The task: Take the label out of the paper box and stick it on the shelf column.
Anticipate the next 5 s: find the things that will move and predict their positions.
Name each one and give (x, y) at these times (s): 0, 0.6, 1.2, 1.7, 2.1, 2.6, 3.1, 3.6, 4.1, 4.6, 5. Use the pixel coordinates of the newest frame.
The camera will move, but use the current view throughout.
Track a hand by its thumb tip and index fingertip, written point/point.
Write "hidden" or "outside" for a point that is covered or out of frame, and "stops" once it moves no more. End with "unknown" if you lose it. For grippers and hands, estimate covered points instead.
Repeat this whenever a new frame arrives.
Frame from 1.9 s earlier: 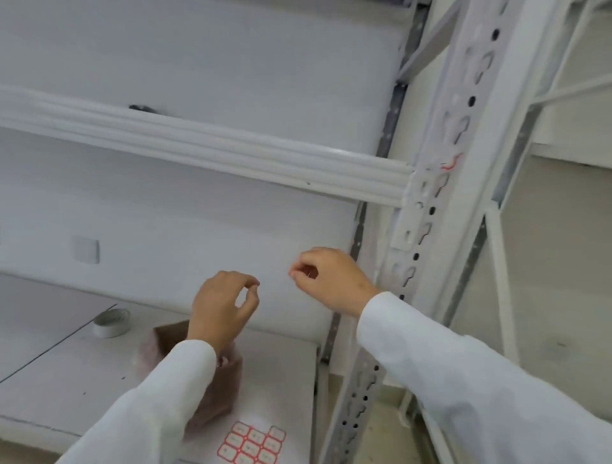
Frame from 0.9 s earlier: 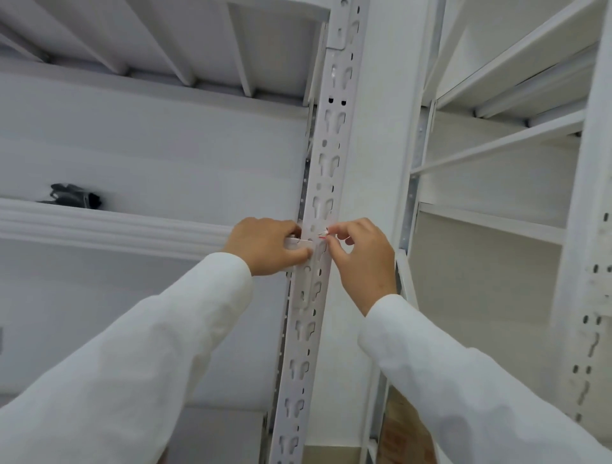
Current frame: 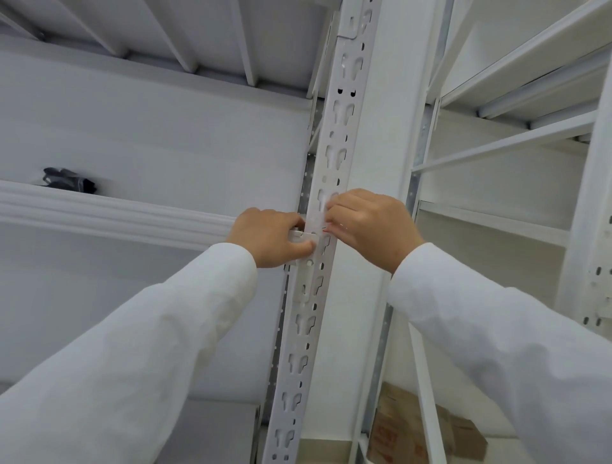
right hand: (329, 219)/(334, 220) (331, 219)/(341, 219) (329, 217)/(335, 223) (327, 223)/(325, 217) (332, 219)/(324, 217) (325, 226)/(320, 218) (330, 221)/(330, 211) (330, 226)/(325, 220) (329, 226)/(325, 228) (331, 219)/(336, 218) (334, 219)/(342, 222)

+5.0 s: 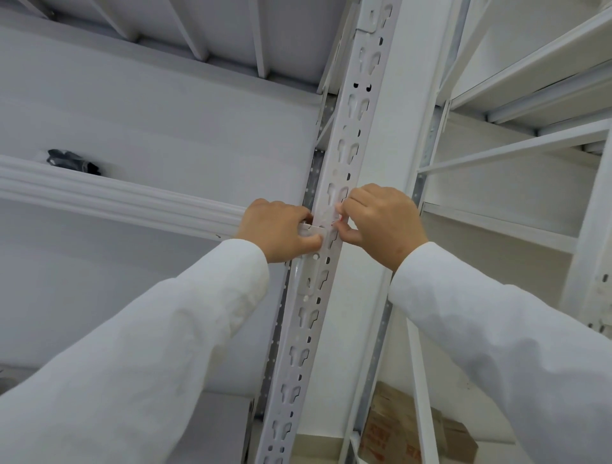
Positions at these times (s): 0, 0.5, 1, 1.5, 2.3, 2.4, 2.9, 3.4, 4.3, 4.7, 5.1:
torn red and white label scrap: (338, 216) (341, 217) (337, 217) (341, 216) (337, 217) (337, 217) (335, 217) hidden hidden (348, 210) (320, 222)
right hand: (343, 213)/(352, 216) (350, 206)/(360, 220) (344, 208)/(347, 217) (352, 213)/(353, 220) (341, 208)/(345, 217) (349, 205)/(350, 210) (339, 221)/(343, 217) (335, 227)/(342, 219) (351, 213)/(358, 222) (354, 209)/(352, 216) (325, 230)/(326, 235)

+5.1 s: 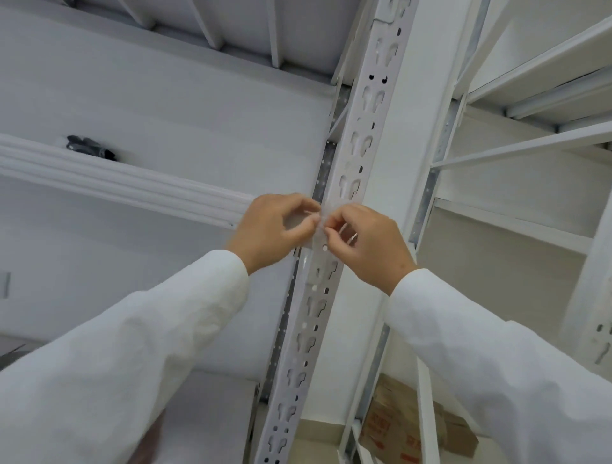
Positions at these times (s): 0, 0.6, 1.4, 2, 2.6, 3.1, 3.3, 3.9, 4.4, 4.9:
torn red and white label scrap: (322, 220) (165, 334) (109, 369) (114, 371) (118, 374) (116, 374) (116, 375) hidden hidden hidden
left hand: (323, 215)/(319, 209) (162, 339)/(170, 326) (109, 364)/(110, 372) (102, 388)/(106, 389) (119, 369)/(121, 374) (120, 368)/(113, 378) (118, 369)/(122, 374) (102, 373)/(103, 381) (98, 395)/(89, 406) (87, 363)/(74, 394)
right hand: (327, 227)/(328, 233) (169, 335)/(164, 340) (109, 373)/(105, 374) (133, 372)/(125, 387) (111, 375)/(117, 385) (110, 373)/(118, 384) (112, 375)/(119, 384) (135, 374)/(134, 385) (140, 385)/(137, 389) (152, 368)/(146, 379)

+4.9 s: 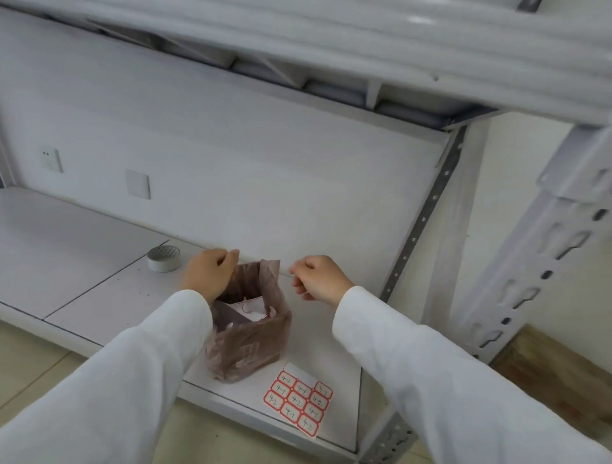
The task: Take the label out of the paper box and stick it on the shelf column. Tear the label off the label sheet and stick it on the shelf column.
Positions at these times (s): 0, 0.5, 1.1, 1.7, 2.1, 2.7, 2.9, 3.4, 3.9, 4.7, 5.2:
left hand: (233, 249)/(225, 277) (428, 159)/(413, 208) outside outside outside outside outside outside outside (377, 227)/(379, 199) (247, 274)/(254, 274)
right hand: (295, 266)/(291, 277) (458, 181)/(468, 224) outside outside outside outside outside outside outside (456, 204)/(463, 210) (258, 273)/(257, 290)

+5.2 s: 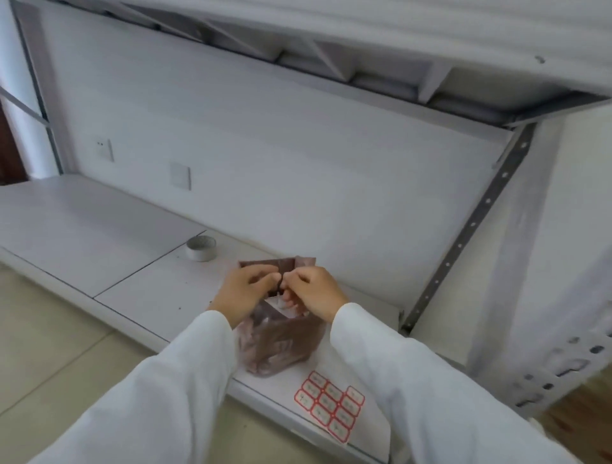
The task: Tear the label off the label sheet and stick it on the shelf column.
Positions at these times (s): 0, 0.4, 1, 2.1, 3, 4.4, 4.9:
sheet of red-bordered labels: (330, 404) (330, 404) (330, 404) (345, 323) (375, 345) (355, 363) (346, 390)
red-bordered label marked 4-1: hidden hidden hidden (358, 288) (369, 293) (334, 287) (327, 300)
left hand: (275, 274)/(282, 275) (284, 273)/(286, 281) (271, 282)/(273, 291) (344, 283)/(339, 289) (367, 283)/(374, 294) (328, 281)/(327, 285) (325, 291)/(319, 294)
right hand: (286, 274)/(284, 291) (281, 275)/(287, 287) (331, 361)/(343, 357) (353, 298)/(347, 302) (375, 298)/(369, 309) (373, 332)/(362, 345) (382, 383)/(367, 382)

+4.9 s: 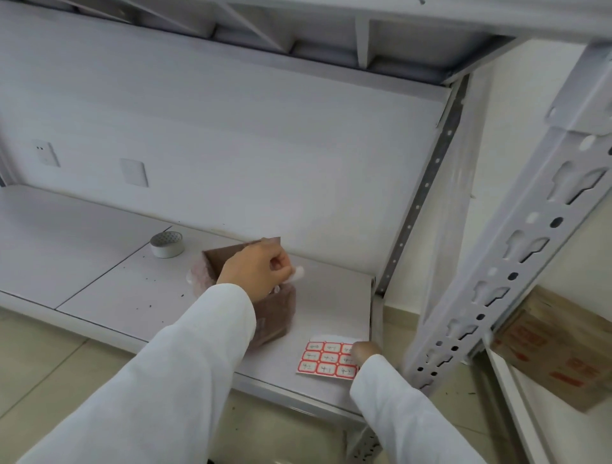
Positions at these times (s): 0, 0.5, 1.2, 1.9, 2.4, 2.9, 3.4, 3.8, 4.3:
sheet of red-bordered labels: (329, 358) (335, 381) hidden hidden hidden hidden hidden hidden hidden
red-bordered label marked 4-1: (295, 274) (316, 258) hidden outside outside outside outside outside outside
left hand: (292, 265)/(286, 269) (310, 262)/(299, 270) outside outside outside outside outside outside outside
right hand: (363, 346)/(349, 347) (313, 251)/(312, 269) outside outside outside outside outside outside outside

